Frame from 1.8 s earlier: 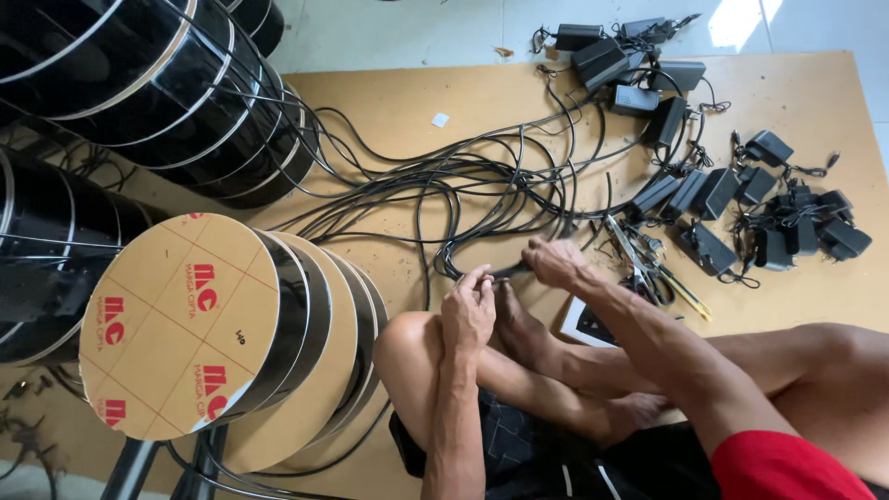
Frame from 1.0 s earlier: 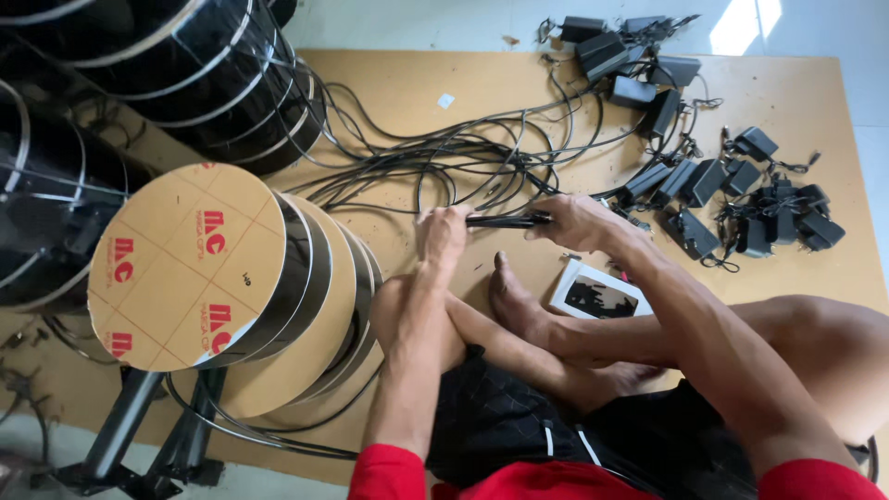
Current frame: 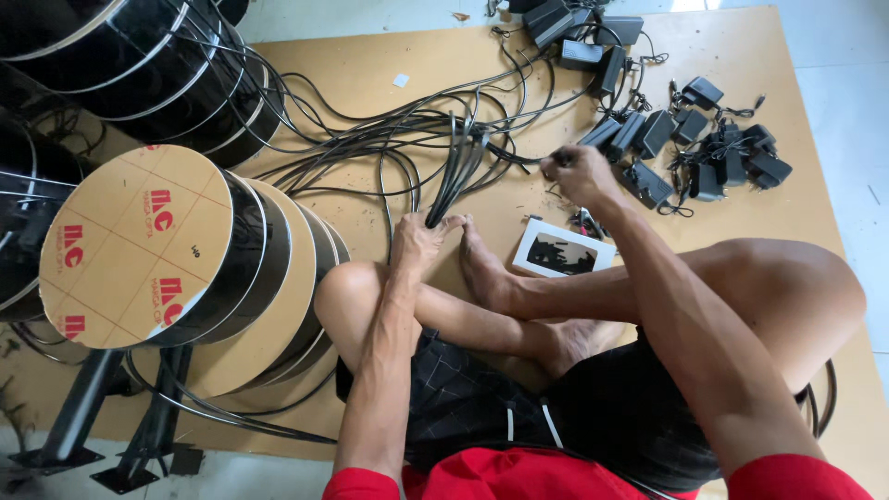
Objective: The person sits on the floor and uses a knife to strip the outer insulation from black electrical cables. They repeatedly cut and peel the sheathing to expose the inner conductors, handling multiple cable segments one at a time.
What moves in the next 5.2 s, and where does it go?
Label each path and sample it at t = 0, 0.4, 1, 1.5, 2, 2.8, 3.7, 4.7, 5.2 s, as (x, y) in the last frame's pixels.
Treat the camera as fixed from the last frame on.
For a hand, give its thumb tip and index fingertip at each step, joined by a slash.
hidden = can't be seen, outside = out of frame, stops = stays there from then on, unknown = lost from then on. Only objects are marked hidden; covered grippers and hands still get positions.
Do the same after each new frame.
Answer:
bundle of black cables: (444, 197) (454, 201) (475, 183) (460, 179) (487, 186) (479, 193) (477, 169) (464, 157) (464, 157)
blue lighter: (560, 160) (504, 174) (510, 169) (528, 171) (545, 173) (515, 179) (559, 186) (569, 168) (592, 174)
white box with black contents: (563, 253) (563, 253) (563, 253) (565, 253) (557, 235) (567, 238) stops
left hand: (461, 210)/(441, 231) (480, 212)/(444, 235) (499, 190)/(473, 208) (480, 181)/(472, 198) (494, 190)/(501, 194) (490, 202)/(490, 191) (485, 187)/(484, 181) (505, 219)/(510, 213) (512, 201)/(519, 191)
right hand: (537, 165)/(540, 167) (471, 184)/(474, 176) (484, 178)/(491, 180) (564, 222)/(559, 222) (522, 182)/(520, 179) (486, 196)/(481, 193) (536, 190)/(533, 186) (540, 174)/(542, 169) (582, 189)/(583, 174)

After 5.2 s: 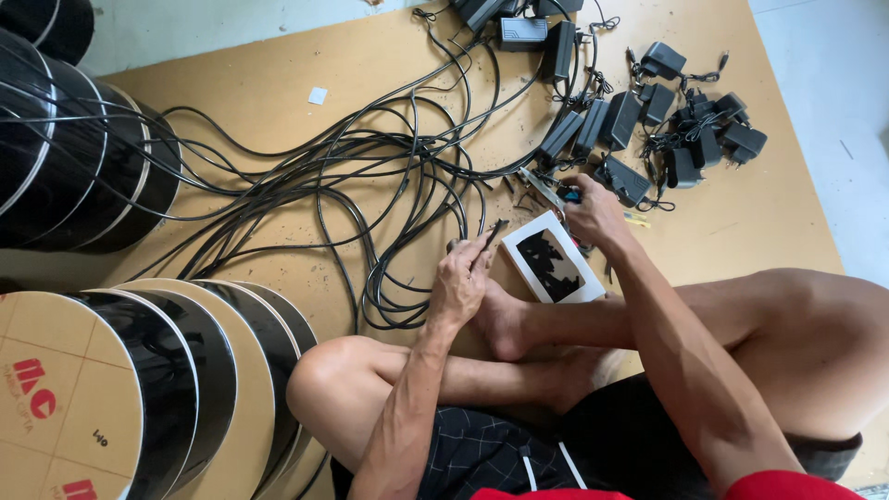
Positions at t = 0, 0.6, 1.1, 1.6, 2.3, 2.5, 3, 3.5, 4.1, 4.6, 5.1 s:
black cable: (488, 240) (490, 240) (483, 239) (486, 241) (484, 243) (483, 243) (483, 241) (484, 241) (484, 240) (479, 251) (500, 259)
yellow utility knife: (632, 218) (632, 218) (591, 195) (529, 241) (506, 256) (505, 257) (506, 256) (507, 257) (503, 253) (494, 248) (540, 242)
blue lighter: (569, 194) (520, 205) stops
left hand: (488, 253)/(492, 236) (481, 255)/(494, 239) (479, 251)/(483, 251) (481, 254)/(484, 250) (482, 252)/(485, 251) (482, 251)/(485, 252) (482, 252)/(484, 252) (481, 251)/(484, 252) (482, 249)/(487, 250) (478, 251)/(487, 259) (489, 261)/(501, 261)
right hand: (559, 208)/(556, 187) (559, 196)/(549, 197) (601, 210)/(603, 211) (540, 253)/(533, 240) (516, 272)/(515, 260) (514, 272)/(512, 259) (513, 272)/(513, 261) (512, 271)/(512, 259) (511, 269)/(507, 252) (505, 260)/(498, 246) (517, 238)/(513, 251)

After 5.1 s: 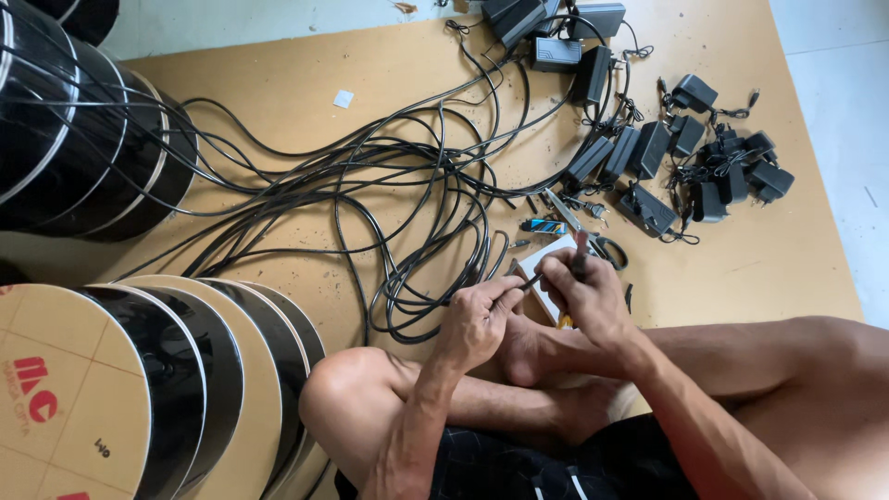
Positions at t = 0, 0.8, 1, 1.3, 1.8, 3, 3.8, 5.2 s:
black cable: (528, 283) (528, 287) (516, 276) (512, 274) (509, 273) (517, 274) (528, 290) hidden
yellow utility knife: (576, 271) (581, 282) (565, 281) (543, 289) (536, 292) (533, 285) (578, 281) (642, 231)
left hand: (519, 285)/(529, 286) (524, 289)/(535, 291) (515, 282)/(522, 279) (512, 279)/(513, 274) (511, 278)/(508, 271) (517, 281)/(515, 279) (529, 295)/(531, 290) (472, 260)/(475, 250)
right hand: (546, 262)/(541, 275) (549, 285)/(550, 257) (563, 300)/(559, 277) (546, 304)/(544, 284) (540, 305)/(536, 283) (541, 301)/(535, 274) (549, 268)/(543, 275) (513, 323)/(525, 314)

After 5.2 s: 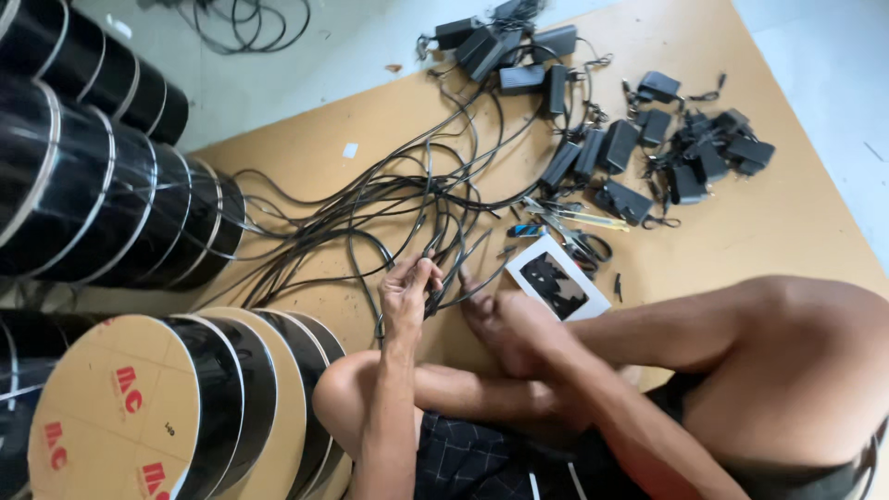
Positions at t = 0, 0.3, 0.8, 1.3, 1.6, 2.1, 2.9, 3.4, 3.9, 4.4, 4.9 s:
black cable: (433, 261) (465, 246) (480, 237) (466, 231) (462, 233) (465, 240) (458, 246) (454, 249) (458, 250) stops
yellow utility knife: (589, 218) (589, 218) (589, 218) (565, 209) (557, 204) (506, 226) (487, 248) (474, 264) (464, 265) (465, 259) (467, 255)
left hand: (430, 260)/(433, 251) (460, 254)/(464, 249) (466, 247)/(478, 259) (457, 245)/(468, 241) (457, 242)/(467, 236) (458, 256)/(464, 247) (450, 262)/(452, 257) (448, 264)/(452, 259) (452, 263)/(455, 261) (453, 259)/(455, 260) (454, 258)/(464, 263)
right hand: (485, 315)/(499, 307) (470, 332)/(478, 312) (504, 327)/(506, 316) (572, 228)/(582, 215) (573, 225)/(579, 224) (518, 249)/(517, 232) (501, 264)/(509, 262) (488, 277)/(495, 268) (486, 286)/(486, 275) (487, 287)/(486, 272) (485, 278)/(486, 266)

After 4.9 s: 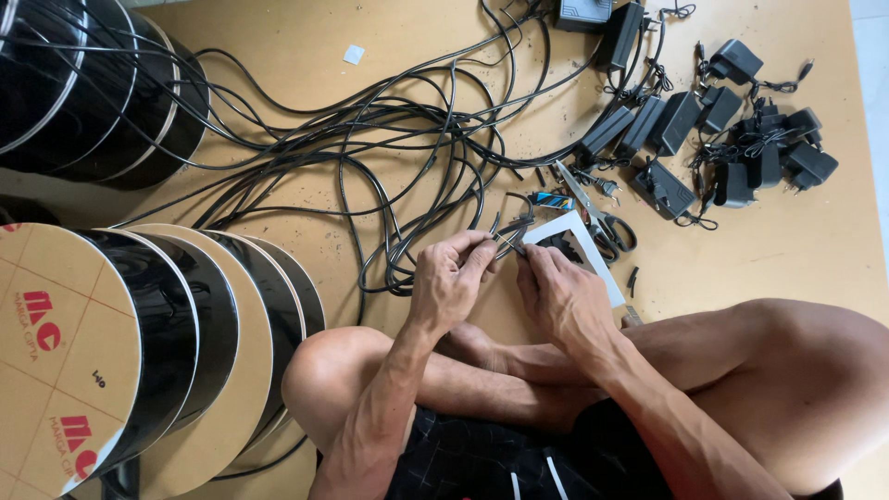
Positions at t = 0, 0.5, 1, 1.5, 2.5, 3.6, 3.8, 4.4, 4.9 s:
black cable: (506, 235) (507, 243) (514, 262) (524, 250) (521, 252) (429, 204) (446, 208) hidden hidden
black cable: hidden hidden hidden hidden hidden (532, 272) (502, 263) (489, 210) (506, 237)
yellow utility knife: (520, 250) (527, 254) (531, 314) (583, 263) (574, 249) (566, 223) (586, 227) (540, 302) (567, 269)
left hand: (493, 244)/(502, 249) (495, 244)/(508, 255) (514, 260)/(530, 264) (508, 253)/(523, 250) (510, 250)/(522, 249) (435, 226)/(451, 228) (457, 233)/(450, 203) (492, 252)/(483, 196) (497, 265)/(501, 244)
right hand: (519, 268)/(522, 253) (523, 259)/(518, 249) (523, 233)/(523, 259) (546, 249)/(540, 241) (529, 248)/(522, 242) (530, 250)/(558, 235) (540, 220)/(556, 200) (479, 307)/(482, 292) (565, 284)/(555, 257)

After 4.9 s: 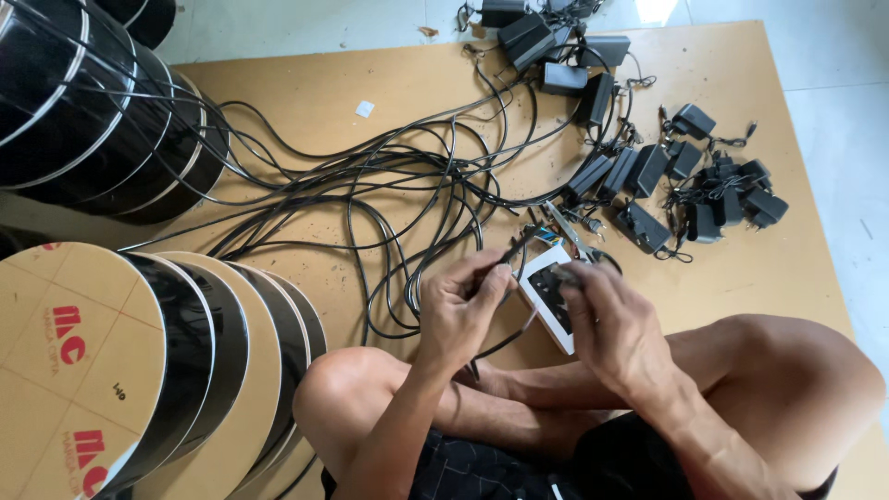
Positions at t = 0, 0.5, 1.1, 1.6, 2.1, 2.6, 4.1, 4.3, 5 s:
black cable: (511, 253) (526, 257) (523, 258) (523, 259) (529, 265) (533, 275) (547, 304) (540, 287) (534, 278)
yellow utility knife: (567, 276) (551, 281) (546, 281) (546, 283) (548, 286) (551, 287) (633, 307) (618, 294) (558, 301)
left hand: (507, 272)/(509, 255) (521, 278)/(520, 266) (517, 278)/(516, 267) (517, 278)/(515, 268) (519, 282)/(521, 273) (527, 287)/(534, 288) (534, 302)/(548, 330) (523, 296)/(537, 307) (525, 300)/(526, 289)
right hand: (566, 290)/(556, 267) (554, 292)/(549, 276) (549, 293)/(541, 279) (547, 293)/(540, 279) (547, 296)/(543, 284) (552, 295)/(546, 281) (572, 289)/(557, 282) (577, 308)/(591, 269) (560, 316)/(560, 286)

